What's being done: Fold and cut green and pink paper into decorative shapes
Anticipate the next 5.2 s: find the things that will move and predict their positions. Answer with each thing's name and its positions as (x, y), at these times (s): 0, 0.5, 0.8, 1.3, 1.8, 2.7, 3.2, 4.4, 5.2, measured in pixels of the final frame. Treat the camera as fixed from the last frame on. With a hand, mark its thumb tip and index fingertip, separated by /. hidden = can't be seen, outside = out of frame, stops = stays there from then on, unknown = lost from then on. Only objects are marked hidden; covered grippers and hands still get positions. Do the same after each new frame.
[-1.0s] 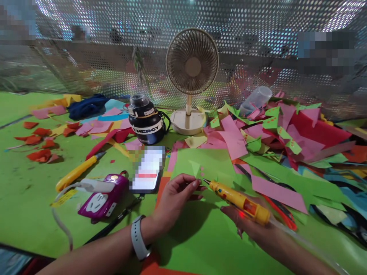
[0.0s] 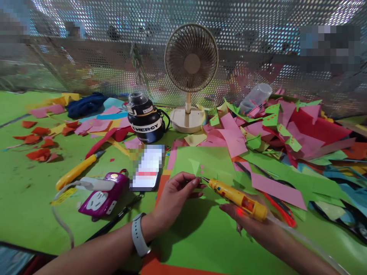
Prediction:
yellow hot glue gun: (239, 199) (238, 199) (239, 201) (293, 209) (359, 230) (340, 220) stops
folded green paper with pink decorations: (198, 168) (198, 168) (205, 173) (198, 165) (197, 161) (198, 160) (198, 160) (187, 164) (193, 167)
left hand: (201, 181)/(197, 181) (202, 182)/(198, 182) (202, 183)/(198, 181) (195, 174)/(191, 172) (190, 169)/(185, 166) (187, 166)/(183, 164) (189, 166)/(185, 165) (194, 173)/(191, 174) (198, 176)/(194, 177)
right hand: (222, 207)/(226, 209) (222, 209)/(227, 213) (223, 209)/(230, 216) (264, 208)/(273, 204) (359, 238)/(348, 222) (215, 206)/(211, 175) (211, 200)/(204, 176) (207, 170)/(197, 158) (206, 169)/(204, 156)

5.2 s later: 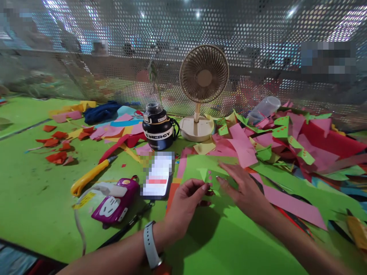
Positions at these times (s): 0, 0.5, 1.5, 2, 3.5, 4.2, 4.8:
folded green paper with pink decorations: (206, 176) (214, 180) (213, 181) (212, 181) (208, 182) (212, 178) (208, 186)
left hand: (212, 186)/(207, 187) (213, 189)/(210, 189) (214, 189)/(209, 188) (212, 189)/(208, 189) (215, 192)/(209, 190) (202, 179)/(205, 184) (207, 185)/(206, 187)
right hand: (218, 179)/(215, 165) (218, 179)/(212, 178) (219, 179)/(215, 183) (218, 181)/(212, 182) (215, 185)/(208, 184) (219, 177)/(213, 180) (220, 184)/(217, 188)

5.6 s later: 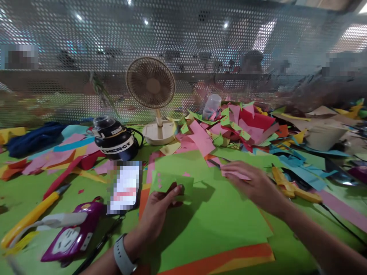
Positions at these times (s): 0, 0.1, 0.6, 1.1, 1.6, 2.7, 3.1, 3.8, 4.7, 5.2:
yellow hot glue gun: (287, 184) (287, 184) (283, 185) (300, 171) (211, 180) (211, 184) (210, 184) (209, 185) (209, 186) (219, 183)
folded green paper with pink decorations: (172, 184) (172, 183) (172, 181) (173, 181) (165, 179) (166, 181) (166, 181) (165, 181) (166, 183) (166, 179)
left hand: (181, 188)/(181, 188) (181, 188)/(180, 186) (181, 186)/(178, 186) (181, 185)/(179, 186) (179, 181)/(179, 181) (182, 185)/(182, 184) (182, 184)/(182, 183) (182, 186)/(182, 184) (181, 186)/(181, 185) (179, 183)/(177, 179)
right hand: (228, 176)/(220, 171) (265, 178)/(255, 170) (296, 194)/(284, 178) (289, 177)/(287, 177) (203, 192)/(201, 194) (203, 194)/(208, 196) (202, 193)/(209, 198) (202, 193)/(207, 196) (202, 196)/(205, 194) (213, 188)/(220, 191)

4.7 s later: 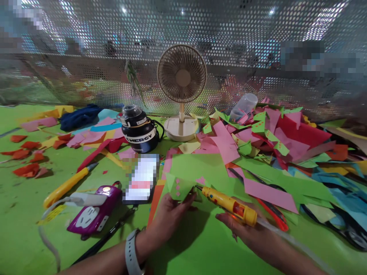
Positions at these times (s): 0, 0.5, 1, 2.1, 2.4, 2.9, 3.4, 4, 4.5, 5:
yellow hot glue gun: (229, 205) (244, 207) (317, 219) (324, 221) stops
folded green paper with pink decorations: (182, 188) (181, 184) (182, 183) (178, 179) (178, 179) (180, 180) stops
left hand: (198, 197)/(197, 194) (196, 192)/(193, 185) (194, 192)/(189, 188) (188, 185)/(184, 181) (188, 186)/(184, 183) (190, 187)/(186, 184) (189, 189)/(186, 186) (192, 190)/(189, 190) (193, 191)/(191, 187) (195, 192)/(195, 189)
right hand: (219, 214)/(222, 210) (236, 210)/(243, 215) (332, 235)/(312, 217) (201, 202)/(201, 175) (203, 194)/(202, 176) (231, 173)/(217, 171) (209, 199)/(215, 176) (233, 174)/(217, 171) (197, 185)/(188, 173) (190, 194)/(187, 175)

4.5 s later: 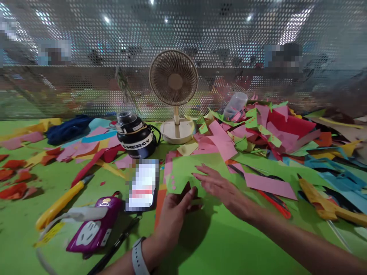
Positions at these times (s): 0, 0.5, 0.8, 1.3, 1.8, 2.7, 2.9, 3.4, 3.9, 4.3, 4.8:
folded green paper with pink decorations: (182, 184) (183, 184) (189, 187) (194, 190) (196, 191) (197, 192) (197, 193) (193, 188) (194, 187) (197, 188) (198, 190)
left hand: (198, 190)/(195, 187) (200, 191)/(199, 188) (204, 195)/(201, 197) (203, 199)/(200, 202) (201, 199)/(200, 200) (200, 200)/(198, 203) (199, 200)/(198, 202) (205, 195)/(202, 196) (204, 196)/(202, 192) (203, 194)/(200, 193) (204, 196)/(205, 192)
right hand: (202, 184)/(191, 174) (196, 193)/(189, 175) (199, 179)/(195, 183) (200, 184)/(199, 187) (201, 188)/(200, 189) (202, 190)/(201, 191) (202, 190)/(201, 190) (203, 187)/(198, 188) (204, 187)/(200, 187) (205, 187)/(202, 188) (203, 189)/(203, 189)

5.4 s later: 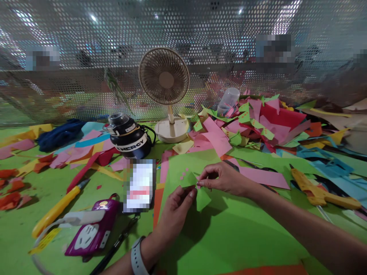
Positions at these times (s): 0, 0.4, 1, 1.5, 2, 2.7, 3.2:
folded green paper with pink decorations: (194, 187) (194, 188) (193, 184) (183, 187) (193, 180) (193, 185) (192, 185)
left hand: (200, 192)/(201, 188) (200, 193)/(201, 188) (198, 190)/(197, 188) (197, 191)/(197, 184) (198, 193)/(193, 188) (202, 197)/(202, 195) (203, 196)/(202, 198)
right hand: (197, 185)/(198, 186) (198, 184)/(199, 186) (199, 182)/(201, 186) (198, 192)/(199, 195) (203, 183)/(205, 185) (204, 180)/(203, 184) (209, 168)/(204, 175)

